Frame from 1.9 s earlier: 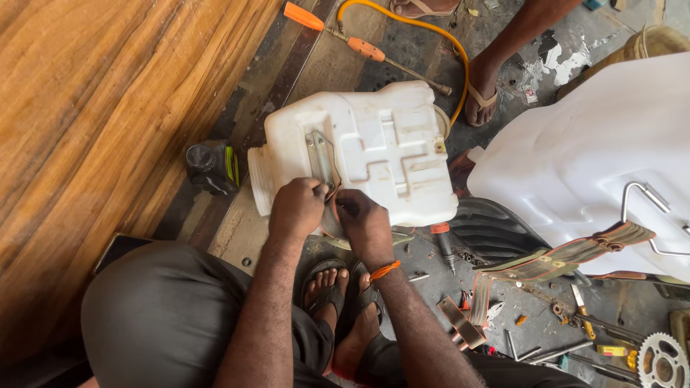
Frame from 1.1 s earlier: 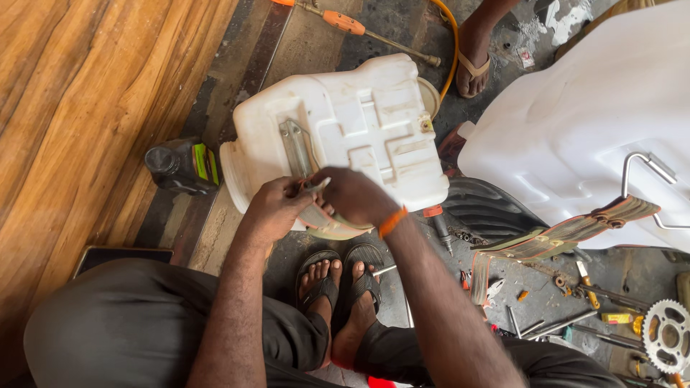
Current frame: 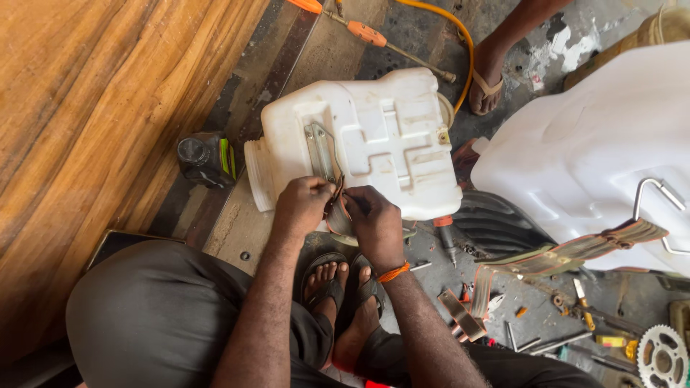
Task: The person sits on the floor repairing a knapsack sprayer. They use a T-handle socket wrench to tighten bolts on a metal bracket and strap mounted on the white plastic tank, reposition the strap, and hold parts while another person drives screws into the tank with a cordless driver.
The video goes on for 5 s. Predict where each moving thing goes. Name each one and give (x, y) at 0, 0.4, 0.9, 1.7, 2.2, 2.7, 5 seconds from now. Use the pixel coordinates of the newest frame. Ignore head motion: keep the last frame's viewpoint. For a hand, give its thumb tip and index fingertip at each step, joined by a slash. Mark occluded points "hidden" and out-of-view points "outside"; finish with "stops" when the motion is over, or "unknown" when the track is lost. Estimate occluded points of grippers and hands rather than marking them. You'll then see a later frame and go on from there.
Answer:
striped webbing shoulder strap: (337, 219) (351, 220) (343, 229) (352, 245) (353, 256) (352, 245) (349, 245)
steel T-handle socket wrench: (416, 267) (416, 267) (416, 267) (416, 267) (416, 267) (416, 267) (449, 336)
left hand: (331, 184)/(332, 192) (344, 192)/(339, 191) (344, 194)/(331, 198) (348, 195)/(340, 196) (343, 202)/(339, 208) (355, 204)/(338, 204) (337, 230)/(331, 216)
right hand: (347, 201)/(350, 195) (354, 201)/(349, 190) (345, 209)/(347, 196) (350, 214)/(350, 203) (356, 226)/(353, 210) (353, 220)/(348, 206) (438, 326)/(438, 315)

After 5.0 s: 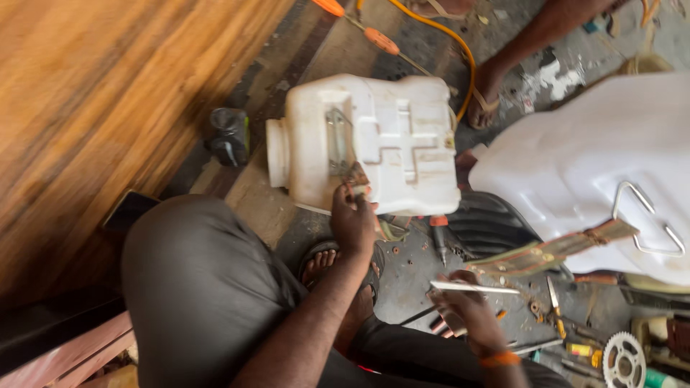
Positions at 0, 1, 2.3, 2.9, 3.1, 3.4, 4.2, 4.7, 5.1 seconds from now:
striped webbing shoulder strap: (372, 210) (358, 189) (370, 198) (371, 189) (379, 177) (380, 188) stops
steel T-handle socket wrench: (453, 293) (375, 54) outside (400, 22) outside outside outside outside (392, 15)
left hand: (363, 195)/(358, 184) (352, 184)/(346, 170) (352, 173)/(341, 167) (333, 155)/(368, 163) (339, 146)/(364, 143) (341, 139)/(364, 147) stops
right hand: (441, 288)/(440, 281) outside/(486, 15) outside outside outside outside outside outside outside

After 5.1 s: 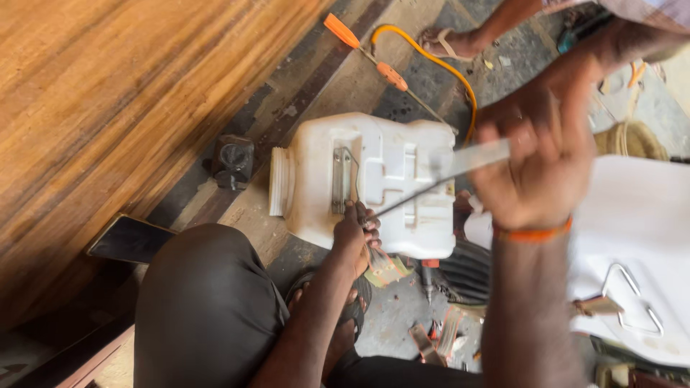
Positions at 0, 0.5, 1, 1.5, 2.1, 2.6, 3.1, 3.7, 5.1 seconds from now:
striped webbing shoulder strap: (381, 262) (382, 264) (382, 268) (376, 290) (374, 294) (374, 292) (375, 295) (378, 294) (373, 300)
steel T-handle socket wrench: (440, 181) (460, 174) (445, 189) (419, 238) (433, 243) (443, 208) (427, 258) (417, 252) (562, 387)
left hand: (351, 202)/(368, 217) (353, 205)/(370, 220) (347, 229)/(372, 225) (345, 255)/(371, 258) (347, 253)/(374, 265) (348, 255)/(375, 266) (350, 254)/(375, 266) (349, 254)/(375, 266) (349, 261)/(374, 268)
right hand: (579, 80)/(537, 106) (497, 113)/(483, 83) (480, 98)/(496, 100) (438, 148)/(467, 144) (478, 232)/(480, 201) (564, 134)/(506, 163) (458, 201)/(463, 152) (445, 202)/(455, 142) outside

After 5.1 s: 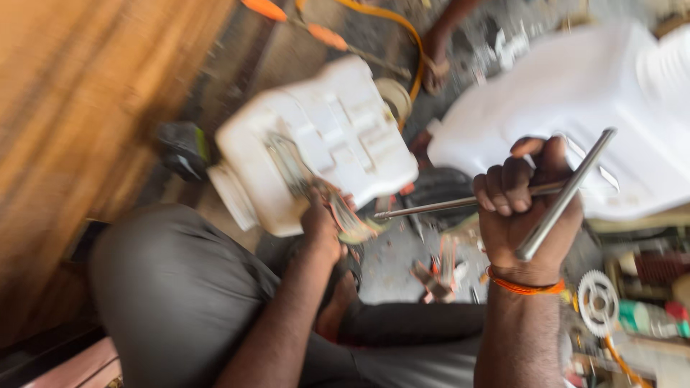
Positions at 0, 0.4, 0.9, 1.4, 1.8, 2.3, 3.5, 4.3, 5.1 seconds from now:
striped webbing shoulder strap: (345, 219) (360, 222) (370, 233) (356, 225) (350, 219) (317, 200) (336, 212) (323, 193) (336, 204)
steel T-handle socket wrench: (485, 200) (438, 246) (466, 260) (408, 281) (400, 284) stops
left hand: (312, 190)/(339, 191) (328, 191)/(350, 195) (336, 201)/(355, 204) (338, 203)/(340, 200) (341, 208)/(338, 199) (326, 205)/(321, 195) (328, 197)/(325, 193) (329, 197)/(327, 193) (320, 193)/(317, 192)
right hand: (560, 148)/(519, 163) (474, 232)/(468, 236) (490, 238)/(476, 252) (415, 270)/(416, 284) (361, 207)/(363, 191) (310, 198)/(307, 187) (328, 196)/(316, 182) (330, 198)/(318, 182) (328, 184)/(331, 179)

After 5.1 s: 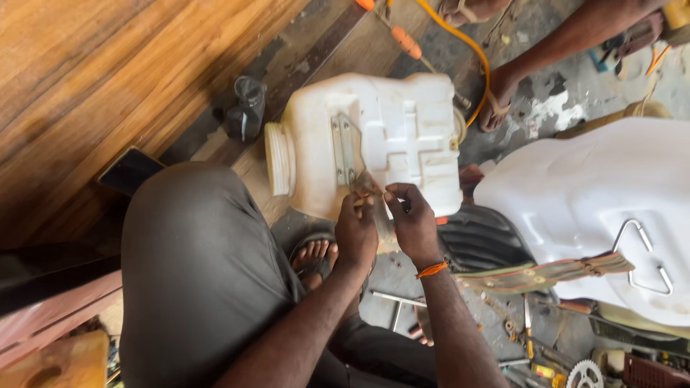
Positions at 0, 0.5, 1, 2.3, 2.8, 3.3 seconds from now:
striped webbing shoulder strap: (383, 221) (371, 215) (378, 217) (373, 204) (400, 218) (548, 332)
left hand: (370, 204)/(365, 201) (365, 200)/(360, 197) (362, 196)/(356, 188) (361, 184)/(361, 177) (396, 203)/(401, 208) (322, 139)/(282, 157)
right hand: (384, 199)/(386, 195) (373, 197)/(376, 193) (365, 182)/(380, 195) (361, 160)/(353, 166) (407, 196)/(399, 203) (562, 352)/(567, 334)

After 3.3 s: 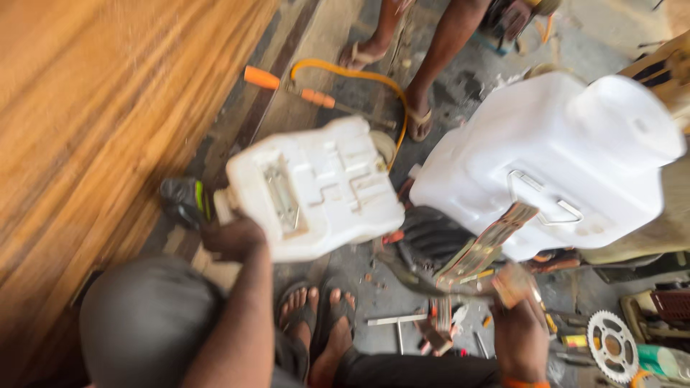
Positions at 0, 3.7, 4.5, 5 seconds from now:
stained white sprayer tank: (313, 191) (373, 88) (350, 101) (354, 108)
red plastic cap nut: (392, 237) (366, 207) (371, 208) (372, 215)
left hand: (231, 200)/(206, 226) outside outside outside
right hand: (497, 302)/(494, 284) (356, 185)/(355, 195) (384, 179)/(375, 193) (388, 186)/(373, 201)

